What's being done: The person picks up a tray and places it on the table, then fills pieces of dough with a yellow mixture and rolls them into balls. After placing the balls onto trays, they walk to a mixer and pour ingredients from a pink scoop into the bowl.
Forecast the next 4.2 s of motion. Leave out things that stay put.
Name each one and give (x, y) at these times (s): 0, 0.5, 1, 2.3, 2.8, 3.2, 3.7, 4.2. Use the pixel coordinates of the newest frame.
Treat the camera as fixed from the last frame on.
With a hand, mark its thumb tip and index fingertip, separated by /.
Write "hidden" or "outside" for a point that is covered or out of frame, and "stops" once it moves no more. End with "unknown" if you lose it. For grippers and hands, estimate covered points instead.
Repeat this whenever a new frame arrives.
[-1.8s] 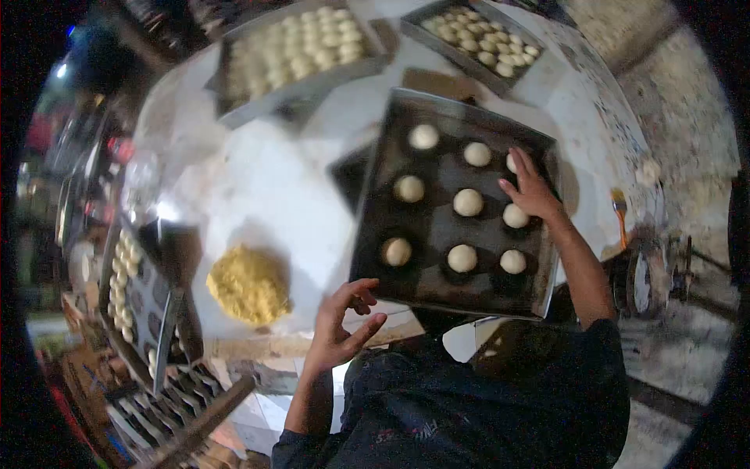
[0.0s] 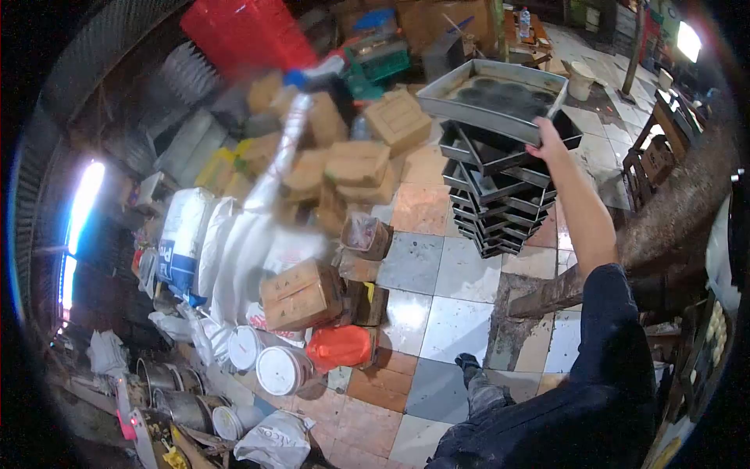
dark metal baking tray: (495, 100) (396, 277) (517, 457) hidden hidden hidden hidden hidden
left hand: (383, 468)/outside (370, 412)/(370, 411) (418, 453)/(415, 444) outside/(625, 467) (700, 324)/(707, 309) unknown
right hand: (533, 115)/(532, 123) (547, 361)/(523, 349) unknown

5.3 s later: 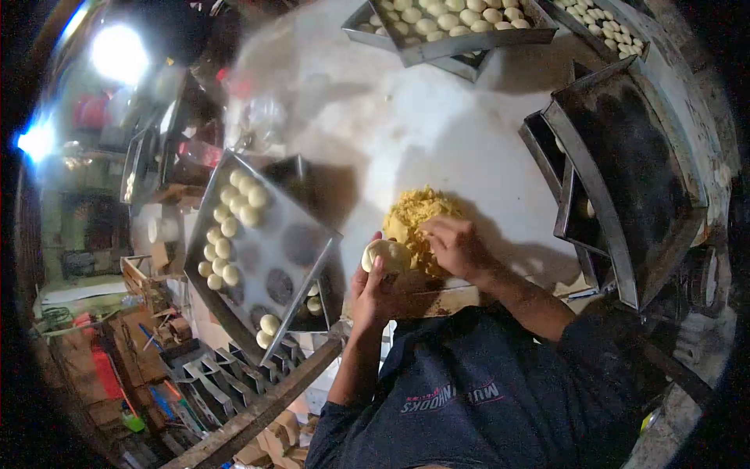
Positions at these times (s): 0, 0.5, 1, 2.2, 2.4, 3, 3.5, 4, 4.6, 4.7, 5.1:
pale dough ball: (384, 256) (370, 259) (314, 432) (577, 394) (579, 293) hidden hidden (620, 186) stops
pale dough ball: (231, 274) (231, 274) (231, 274) (231, 274) (231, 274) (231, 274) (230, 276) (350, 279) (526, 350) (478, 355) (390, 383)
left hand: (379, 254)/(380, 233) (372, 265)/(367, 236) (320, 458)/(289, 412) (620, 406)/(632, 363) (615, 276)/(611, 278) (577, 297)/(579, 266) (227, 288)/(217, 284) (355, 305)/(320, 288) (534, 386)/(525, 342) (500, 385)/(492, 343) (375, 398)/(390, 382)
right hand: (432, 236)/(423, 223) (406, 259)/(399, 237) (322, 448)/(315, 447) (595, 396)/(596, 378) (651, 332)/(652, 313) (619, 206)/(609, 173) (593, 259)/(594, 233) (457, 310)/(450, 283) (556, 359)/(541, 346) (494, 368)/(490, 360) (376, 395)/(381, 383)

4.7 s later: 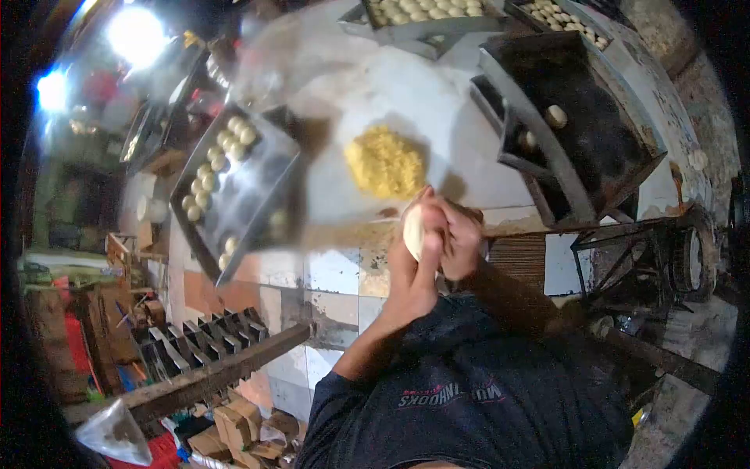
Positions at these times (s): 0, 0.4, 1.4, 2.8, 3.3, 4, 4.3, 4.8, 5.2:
pale dough ball: (416, 231) (330, 294) (353, 130) (271, 367) (456, 207) (580, 105) stops
pale dough ball: (203, 199) (203, 199) (203, 199) (203, 199) (203, 199) (203, 199) (203, 199) (206, 199) (384, 148)
left hand: (432, 232)/(423, 200) (314, 295)/(332, 280) (347, 122)/(350, 117) (284, 371)/(255, 356) (495, 183)/(486, 190) (530, 167)/(523, 145) (328, 184)/(323, 174) (203, 185)/(205, 190) (388, 170)/(358, 128)
right hand: (423, 209)/(419, 203) (312, 273)/(320, 271) (371, 122)/(371, 110) (283, 384)/(266, 368) (535, 197)/(530, 167) (576, 111)/(576, 93) (585, 82)/(580, 68) (535, 105)/(533, 100) (410, 159)/(403, 153)

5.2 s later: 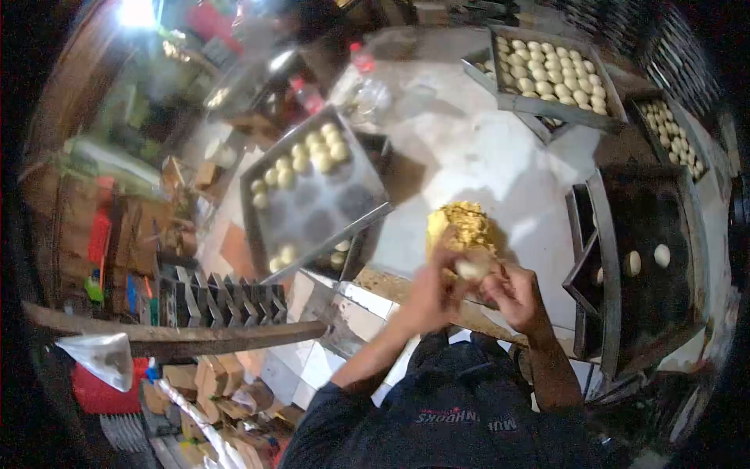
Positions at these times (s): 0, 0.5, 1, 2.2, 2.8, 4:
pale dough ball: (471, 267) (461, 346) (364, 352) (461, 219) (309, 368) (605, 315)
left hand: (465, 277)/(455, 232) (466, 351)/(456, 312) (364, 350)/(379, 343) (470, 229)/(455, 200) (324, 380)/(311, 365) (628, 321)/(633, 298)
right hand: (489, 277)/(485, 263) (471, 349)/(477, 319) (371, 330)/(370, 324) (471, 233)/(481, 218) (316, 380)/(316, 364) (621, 348)/(644, 324)

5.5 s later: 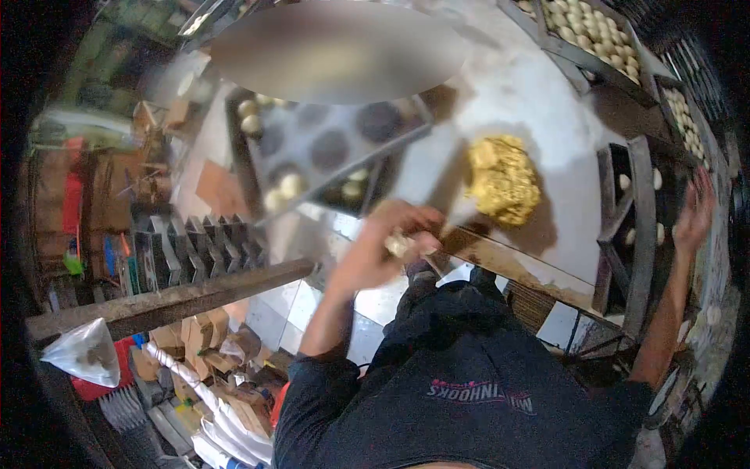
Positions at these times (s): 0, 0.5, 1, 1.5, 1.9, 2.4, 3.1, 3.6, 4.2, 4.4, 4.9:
pale dough ball: (291, 185) (320, 166) (552, 241) (410, 322) (404, 293) (461, 186) (438, 188) (306, 381) (459, 411) (611, 378) (656, 340)
left hand: (430, 239)/(437, 211) (330, 183)/(316, 163) (570, 255)/(558, 211) (420, 334)/(433, 313) (384, 288)/(410, 274) (458, 178)/(462, 162) (464, 227)/(425, 176) (320, 390)/(306, 379) (460, 439)/(462, 404) (634, 405)/(645, 337) (628, 347)/(631, 331)
right hand: (690, 182)/(697, 164) (571, 248)/(573, 233) (563, 302)/(592, 249) (434, 315)/(428, 287) (465, 232)/(469, 228) (521, 167)/(521, 153) (447, 214)/(464, 188) (309, 399)/(305, 377) (476, 422)/(487, 423) (602, 375)/(624, 376) (662, 342)/(666, 329)

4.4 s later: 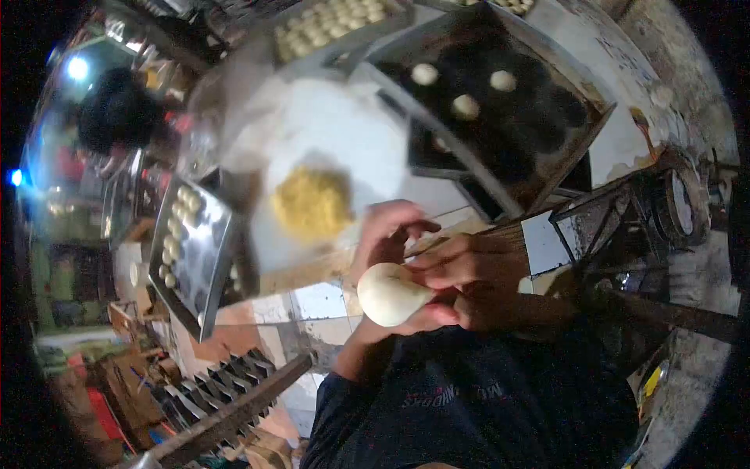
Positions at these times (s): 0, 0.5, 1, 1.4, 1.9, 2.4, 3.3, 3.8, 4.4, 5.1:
pale dough ball: (390, 294) (516, 193) (511, 147) stops
pale dough ball: (202, 319) (202, 319) (202, 319) (234, 289) (320, 217) (325, 287) (282, 281) (277, 219) (245, 299) (296, 376)
left hand: (451, 304)/(374, 226) (516, 228)/(509, 209) (252, 293)/(248, 272) (198, 309)/(191, 310) (286, 245)/(251, 211) (297, 329)/(284, 290) (234, 288)/(239, 267) (249, 198)/(255, 188) (203, 332)/(191, 299) (242, 428)/(245, 401)
right hand: (414, 294)/(404, 281) (523, 188)/(516, 170) (499, 99)/(494, 66) (329, 190)/(331, 178) (283, 250)/(270, 212) (281, 300)/(280, 297) (282, 205)/(279, 193) (254, 188)/(245, 177) (206, 313)/(195, 299) (252, 419)/(239, 406)

